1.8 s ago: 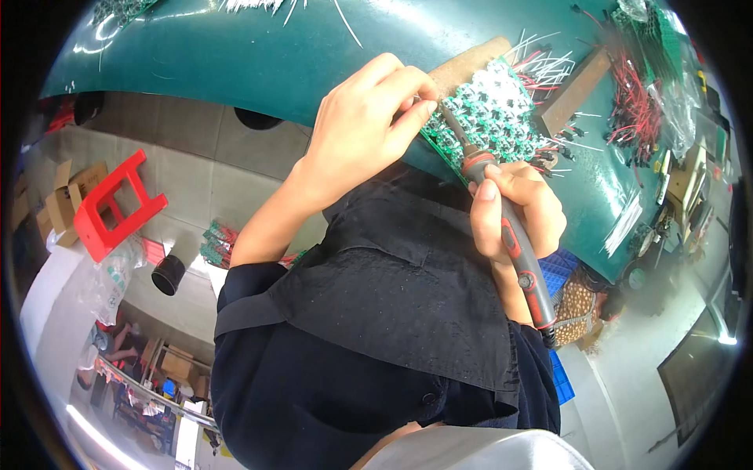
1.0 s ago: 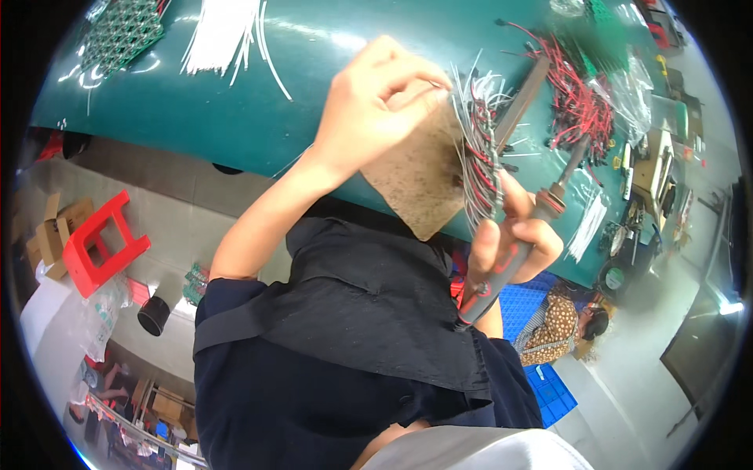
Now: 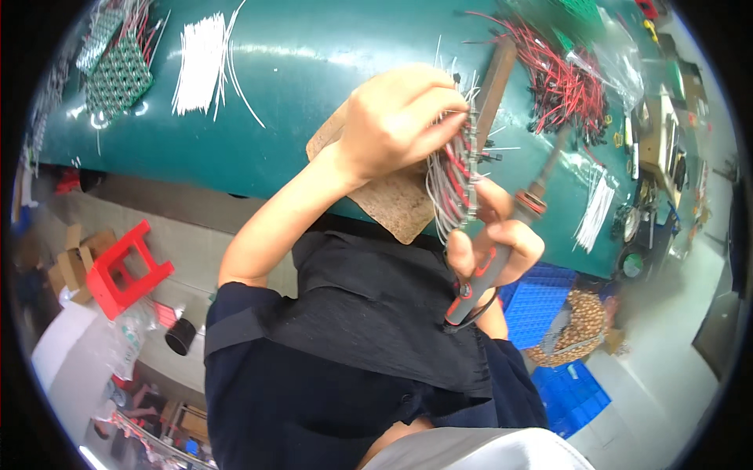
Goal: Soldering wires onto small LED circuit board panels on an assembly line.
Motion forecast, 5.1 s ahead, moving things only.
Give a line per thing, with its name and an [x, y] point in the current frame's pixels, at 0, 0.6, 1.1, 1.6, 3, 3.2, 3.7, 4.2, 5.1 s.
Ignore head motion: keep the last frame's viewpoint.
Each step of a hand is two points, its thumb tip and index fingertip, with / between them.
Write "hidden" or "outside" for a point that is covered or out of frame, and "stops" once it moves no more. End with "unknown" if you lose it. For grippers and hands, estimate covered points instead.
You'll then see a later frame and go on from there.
grey and red soldering iron: [506, 241] [496, 250] [494, 250] [500, 249] [525, 259] [528, 260] [538, 258] [540, 255] [544, 254]
green circuit board panel with wires: [466, 170] [426, 191] [425, 193] [430, 192] [491, 194] [498, 193] [505, 192] [512, 191] [515, 194]
left hand: [457, 113]/[457, 104] [411, 134]/[422, 128] [408, 134]/[420, 130] [417, 136]/[431, 130] [449, 108]/[459, 101] [463, 122]/[474, 114] outside [410, 75]/[411, 61] [504, 144]/[501, 135]
right hand: [441, 233]/[494, 232] [483, 244]/[499, 209] [476, 246]/[491, 215] [491, 249]/[508, 218] [488, 243]/[531, 246] [502, 246]/[533, 245] [519, 245]/[546, 232] [522, 243]/[547, 235] [531, 240]/[554, 239]

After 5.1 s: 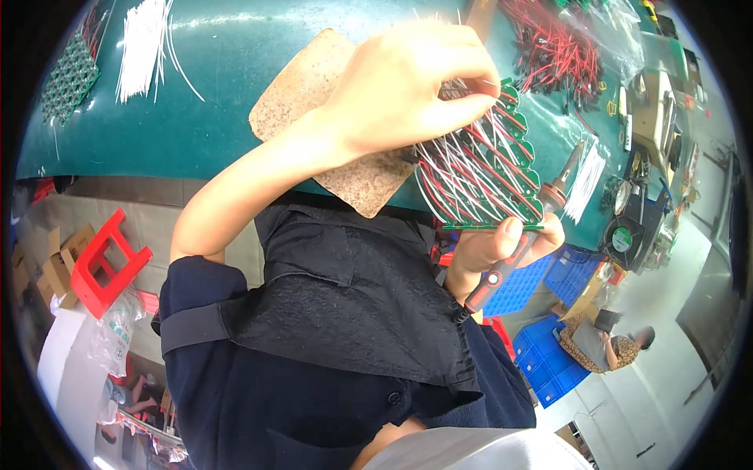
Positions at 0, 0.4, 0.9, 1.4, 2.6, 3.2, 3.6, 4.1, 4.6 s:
grey and red soldering iron: [529, 233] [531, 233] [517, 239] [518, 218] [512, 219] [508, 217] [507, 216] [504, 216] [461, 219]
green circuit board panel with wires: [497, 162] [497, 162] [478, 162] [404, 171] [390, 181] [392, 178] [392, 179] [388, 178] [416, 175]
left hand: [485, 104]/[481, 92] [484, 102]/[480, 89] [467, 102]/[461, 88] [385, 115]/[392, 105] [365, 126]/[371, 106] [363, 126]/[369, 105] [365, 126]/[371, 105] [358, 126]/[367, 104] [394, 123]/[402, 103]
right hand: [515, 217]/[541, 216] [511, 220]/[541, 206] [482, 229]/[524, 223] [495, 254]/[503, 186] [513, 233]/[500, 196] [504, 230]/[495, 195] [508, 232]/[492, 197] [502, 235]/[486, 193] [384, 289]/[461, 229]

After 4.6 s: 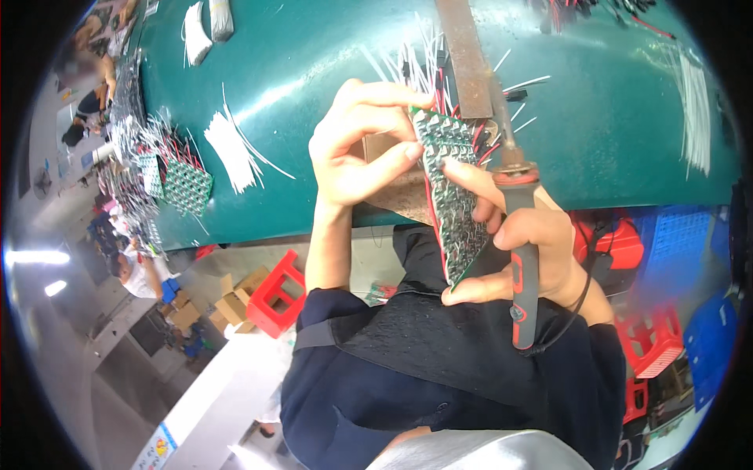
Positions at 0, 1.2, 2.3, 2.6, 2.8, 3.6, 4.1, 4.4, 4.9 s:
grey and red soldering iron: [521, 223] [448, 218] [432, 185] [445, 205] [446, 202] [430, 225] [442, 212] [576, 209] [600, 208]
green circuit board panel with wires: [451, 194] [409, 177] [396, 184] [409, 177] [406, 176] [413, 169] [394, 169] [502, 120] [527, 118]
left hand: [421, 148]/[411, 130] [387, 151]/[386, 129] [368, 151]/[360, 148] [367, 150]/[361, 149] [368, 148]/[360, 148] [375, 143]/[366, 140] [324, 136]/[326, 133] [391, 102]/[378, 89] [430, 108]/[426, 88]
right hand: [451, 307]/[513, 239] [401, 249]/[420, 212] [408, 189]/[399, 162] [426, 196]/[408, 179] [425, 195]/[409, 180] [413, 204]/[384, 194] [411, 214]/[420, 201] [536, 192]/[580, 160] [568, 201]/[601, 175]

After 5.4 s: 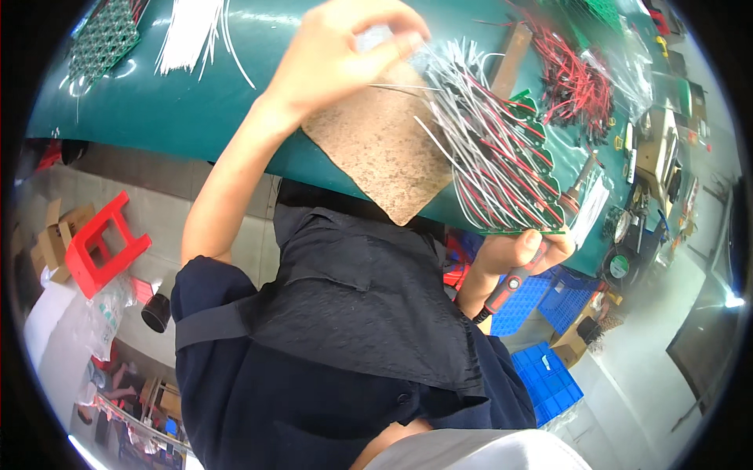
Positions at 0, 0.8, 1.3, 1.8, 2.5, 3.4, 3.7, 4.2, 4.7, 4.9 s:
left hand: [420, 50]/[420, 33] [479, 98]/[482, 87] [499, 111]/[499, 99] [498, 112]/[499, 98] [497, 108]/[497, 97] [494, 116]/[496, 104] [491, 110]/[495, 98] [496, 114]/[497, 101] [493, 118]/[491, 105] [494, 112]/[490, 97]

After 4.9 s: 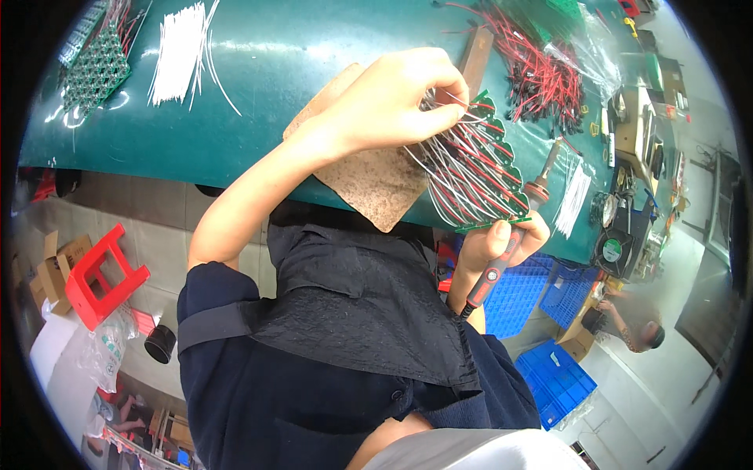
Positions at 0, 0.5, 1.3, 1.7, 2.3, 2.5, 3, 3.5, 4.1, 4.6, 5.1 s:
grey and red soldering iron: [518, 231] [460, 203] [380, 153] [390, 160] [452, 156] [437, 153] [434, 167] [402, 185] [462, 152] stops
green circuit board panel with wires: [484, 164] [420, 144] [351, 125] [347, 135] [364, 137] [361, 139] [364, 139] [366, 134] [363, 138] [365, 132] [365, 129]
left hand: [458, 114]/[454, 100] [422, 97]/[420, 87] [341, 87]/[333, 72] [335, 77]/[331, 72] [337, 96]/[333, 86] [334, 97]/[328, 93] [336, 98]/[329, 93] [329, 94]/[343, 73] [305, 159]/[299, 144] [297, 140]/[300, 124] [293, 133]/[297, 120]
right hand: [500, 225]/[519, 215] [420, 193]/[450, 192] [373, 148]/[376, 132] [375, 148]/[382, 136] [423, 145]/[415, 117] [409, 147]/[399, 119] [403, 153]/[391, 126] [351, 184]/[382, 172] [426, 134]/[443, 130] [434, 133]/[440, 129] [436, 132]/[441, 125]

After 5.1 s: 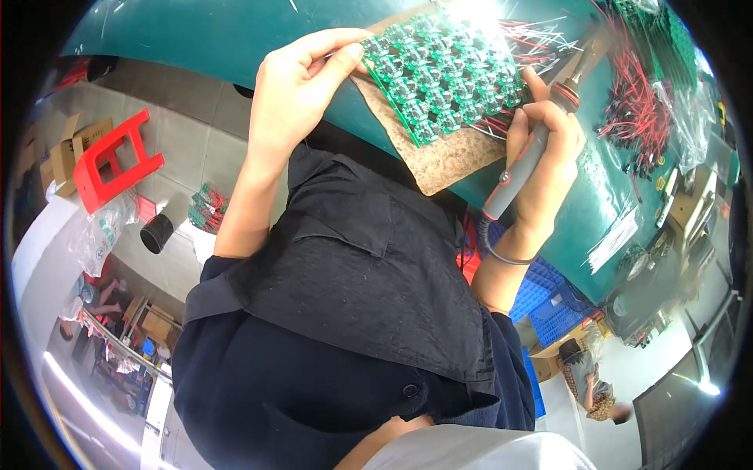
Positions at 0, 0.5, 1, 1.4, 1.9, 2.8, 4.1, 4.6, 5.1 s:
grey and red soldering iron: [539, 139] [540, 158] [534, 91] [538, 80] [527, 68] [548, 102] [558, 90] [539, 102] [558, 150]
green circuit board panel with wires: [445, 73] [438, 73] [475, 2] outside outside outside outside outside outside
rusty flat metal bar: [585, 59] [585, 59] [585, 59] [585, 59] [585, 59] [585, 59] [550, 45] [586, 55] [579, 74]
left hand: [358, 49]/[368, 36] [351, 48]/[361, 34] [484, 66]/[471, 61] [478, 12]/outside [465, 19]/[456, 13] [440, 1]/outside outside [367, 4]/outside [275, 15]/outside
right hand: [520, 109]/[532, 104] [506, 128]/[516, 120] [495, 34]/[535, 34] [491, 27]/[533, 26] [485, 29]/[515, 20] [513, 73]/[537, 45] [543, 65]/[559, 52] [530, 95]/[527, 78] [557, 134]/[550, 137]

